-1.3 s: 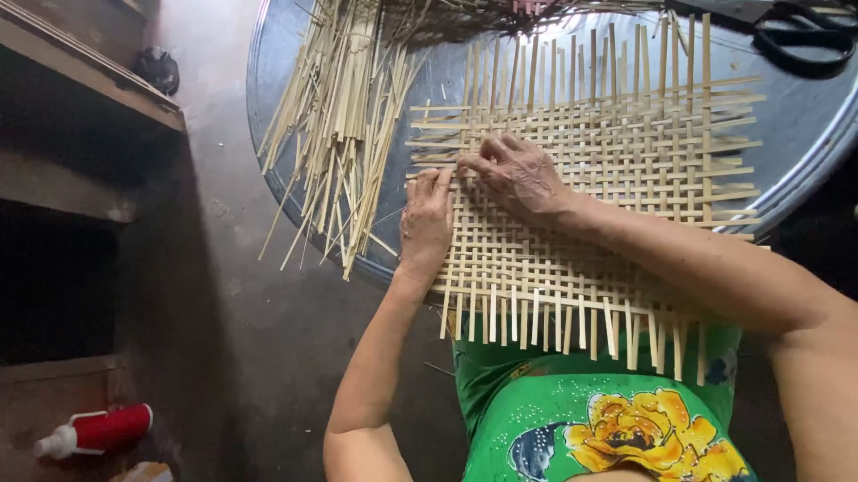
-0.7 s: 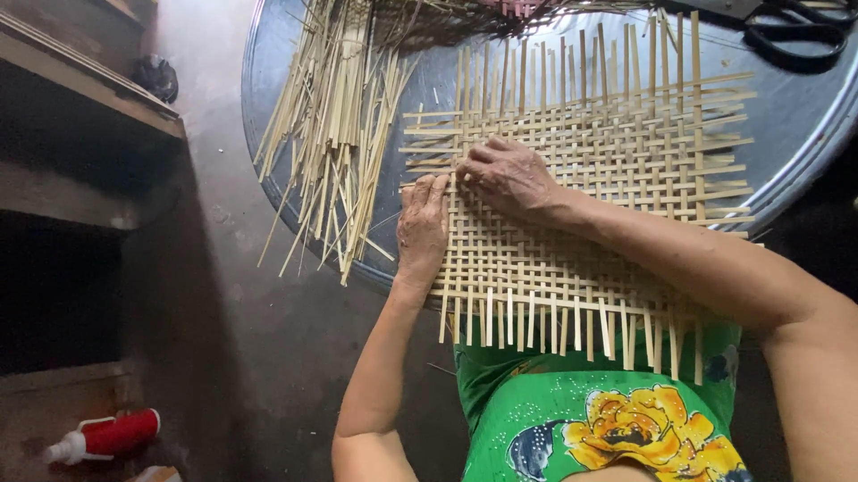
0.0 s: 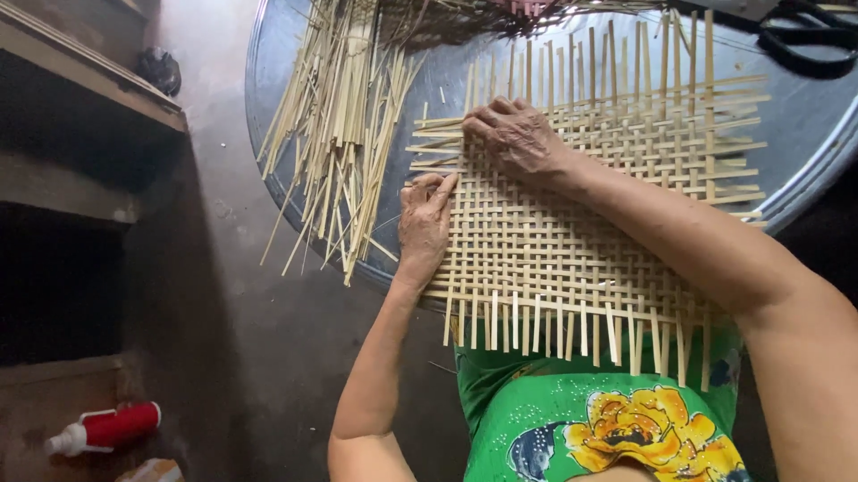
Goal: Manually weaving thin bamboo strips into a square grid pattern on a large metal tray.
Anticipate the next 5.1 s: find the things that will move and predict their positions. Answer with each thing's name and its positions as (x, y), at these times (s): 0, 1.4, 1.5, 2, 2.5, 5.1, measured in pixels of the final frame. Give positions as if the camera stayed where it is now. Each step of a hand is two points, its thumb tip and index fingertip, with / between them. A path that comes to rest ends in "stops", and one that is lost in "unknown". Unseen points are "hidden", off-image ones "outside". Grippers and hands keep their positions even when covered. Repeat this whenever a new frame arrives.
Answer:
left hand: (446, 198)/(457, 171) (451, 201)/(452, 159) (451, 200)/(452, 157) (419, 188)/(431, 169) (379, 172)/(378, 170) (349, 105)/(340, 98)
right hand: (490, 144)/(472, 132) (490, 143)/(486, 139) (487, 140)/(486, 140) (489, 143)/(487, 138) (481, 132)/(485, 133) (758, 452)/(720, 441)

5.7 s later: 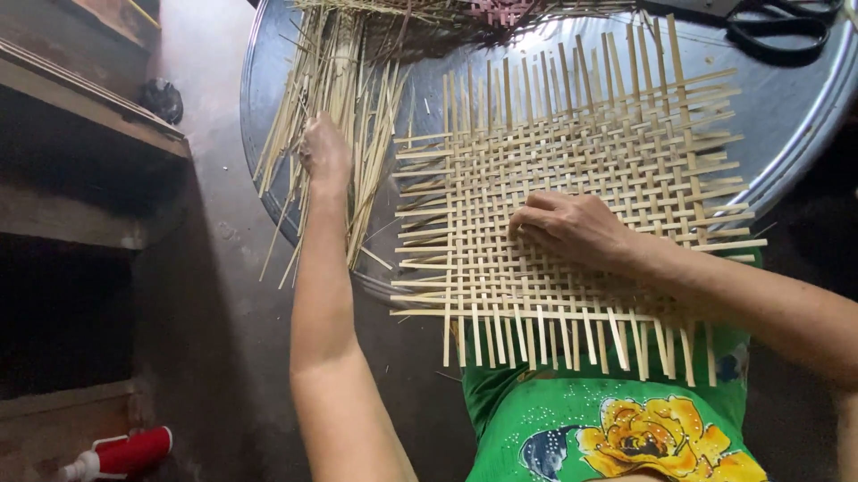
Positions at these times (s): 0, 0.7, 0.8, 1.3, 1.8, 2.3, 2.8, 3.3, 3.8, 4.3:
bunch of long bamboo strips: (319, 100) (304, 148) (280, 141) (375, 53) stops
single thin bamboo strip: hidden hidden hidden hidden hidden (394, 116) (566, 119) (571, 91) (584, 65) (572, 111)
left hand: (338, 137)/(333, 133) (269, 281)/(277, 273) (264, 283)/(275, 278) (345, 199)/(347, 209) (350, 192)/(348, 196) (342, 159)/(341, 140) (458, 134)/(469, 119) (446, 112)/(432, 119) (421, 40)/(439, 32) (451, 108)/(453, 96)
right hand: (521, 226)/(523, 225) (522, 224)/(524, 223) (524, 225)/(526, 224) (525, 228)/(525, 227) (523, 231)/(525, 229) (535, 245)/(525, 243) (599, 120)/(615, 113) (678, 75)/(697, 77) (565, 53)/(566, 71) (521, 91)/(528, 94)

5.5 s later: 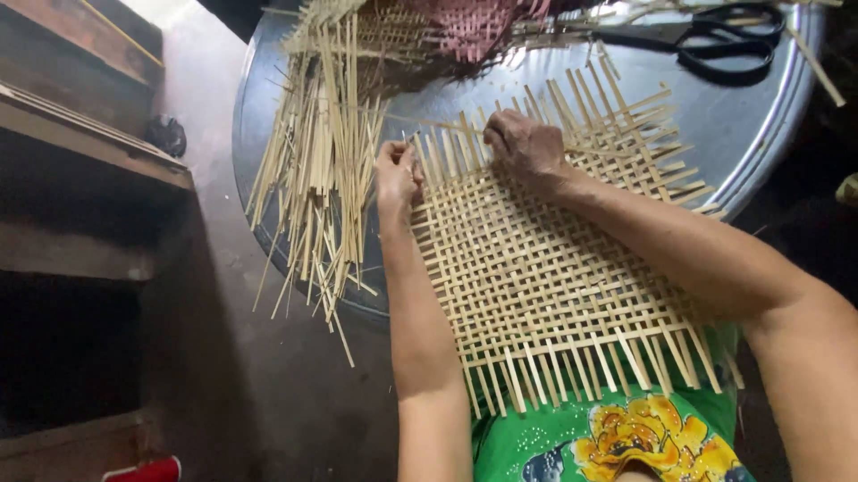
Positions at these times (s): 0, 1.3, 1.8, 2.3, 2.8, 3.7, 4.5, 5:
single thin bamboo strip: (512, 138) (523, 147) (521, 148) (512, 147) (501, 135) (471, 130) (475, 130) (438, 112)
left hand: (409, 148)/(411, 151) (423, 168)/(416, 169) (447, 167)/(447, 162) (469, 170)/(459, 168) (464, 164)/(457, 162) (445, 163)/(452, 136) (451, 159)/(454, 159) (429, 146)/(434, 148)
right hand: (486, 131)/(494, 135) (514, 150)/(526, 156) (515, 149)/(522, 154) (518, 145)/(533, 152) (510, 137)/(516, 129) (458, 114)/(461, 139) (467, 131)/(460, 134) (445, 119)/(434, 122)

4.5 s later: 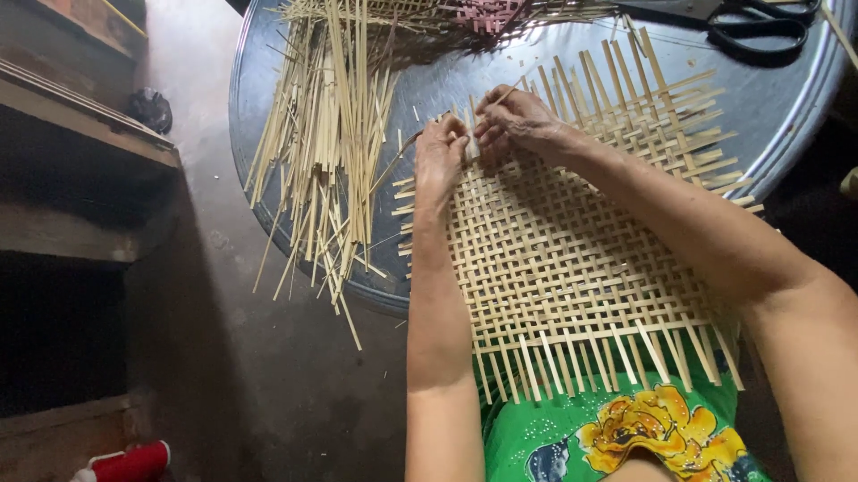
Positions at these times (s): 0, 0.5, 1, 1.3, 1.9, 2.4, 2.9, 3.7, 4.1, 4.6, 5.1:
single thin bamboo strip: (493, 107) (454, 87) (460, 96) (445, 99) (482, 95) (499, 102) (527, 114) (520, 116) (469, 107) (502, 117) (494, 125)
left hand: (465, 138)/(468, 137) (445, 123)/(449, 125) (450, 137)/(461, 131) (439, 138)/(442, 137) (451, 153)/(455, 145) (451, 149)/(444, 134) (461, 144)/(454, 137) (482, 129)/(482, 129) (475, 122)/(476, 121) (468, 145)/(476, 132) (453, 139)/(466, 129)
right hand: (486, 107)/(478, 111) (460, 94)/(447, 98) (448, 109)/(456, 118) (438, 116)/(444, 107) (451, 113)/(453, 102) (463, 135)/(460, 132) (486, 148)/(483, 139) (493, 129)/(491, 135) (482, 119)/(487, 124) (472, 137)/(476, 142) (480, 134)/(493, 138)

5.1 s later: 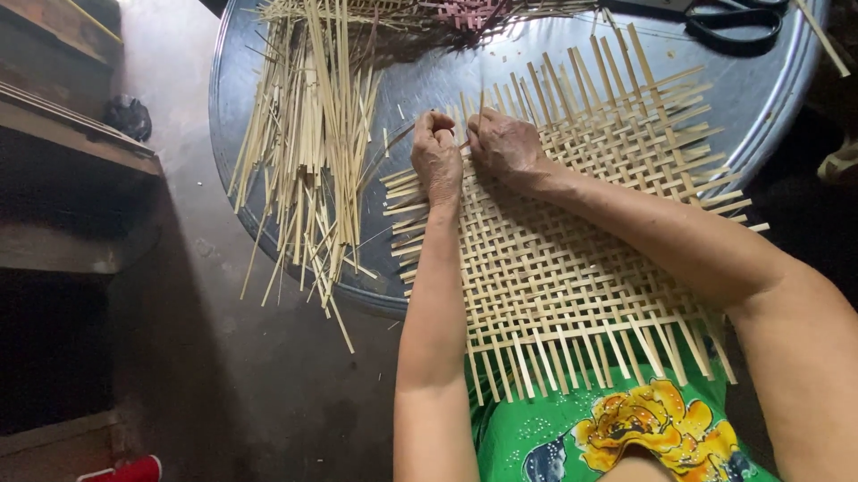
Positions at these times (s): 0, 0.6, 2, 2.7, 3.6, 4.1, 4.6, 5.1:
single thin bamboo strip: (480, 123) (489, 125) (485, 120) (481, 114) (460, 100) (495, 124) (524, 121) (528, 125)
left hand: (439, 138)/(452, 127) (438, 137)/(453, 127) (442, 133)/(456, 122) (464, 141)/(462, 133) (464, 135)/(461, 141) (459, 148)/(459, 137) (464, 146)/(461, 138) (505, 153)/(506, 136)
right hand: (466, 132)/(479, 136) (462, 143)/(474, 145) (466, 137)/(482, 140) (471, 135)/(469, 114) (450, 102)/(454, 102) (467, 128)/(462, 106) (482, 144)/(481, 144) (520, 152)/(526, 150)

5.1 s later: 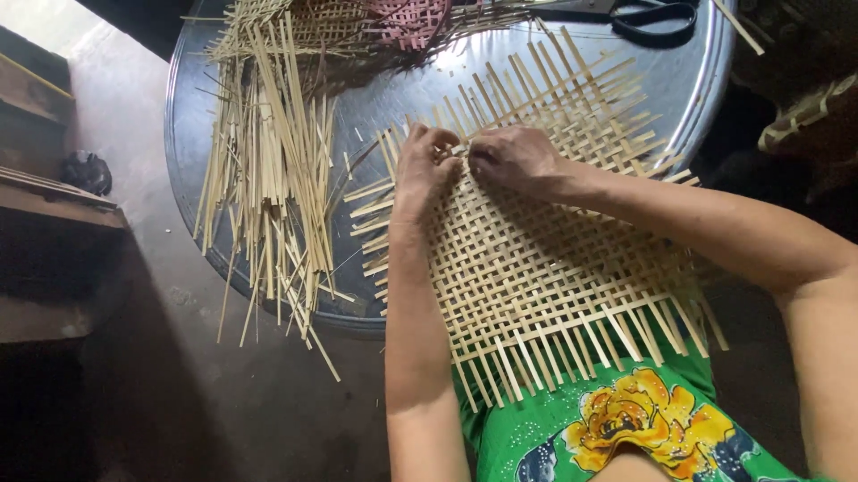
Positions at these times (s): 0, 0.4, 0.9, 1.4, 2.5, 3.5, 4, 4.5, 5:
single thin bamboo strip: (480, 134) (480, 139) (438, 123) (463, 138) (480, 128) (442, 120) (470, 132) (486, 128) (487, 125)
left hand: (462, 163)/(460, 147) (451, 144)/(445, 141) (443, 134)/(439, 138) (434, 149)/(431, 143) (468, 146)/(466, 137) (442, 123)/(445, 130) (448, 138)/(444, 137) (454, 152)/(447, 142) (472, 143)/(479, 127)
right hand: (477, 160)/(482, 158) (472, 151)/(467, 156) (435, 123)/(444, 137) (434, 140)/(434, 133) (482, 146)/(482, 150) (448, 139)/(457, 135) (451, 139)/(446, 120) (480, 137)/(481, 135) (491, 141)/(490, 129)

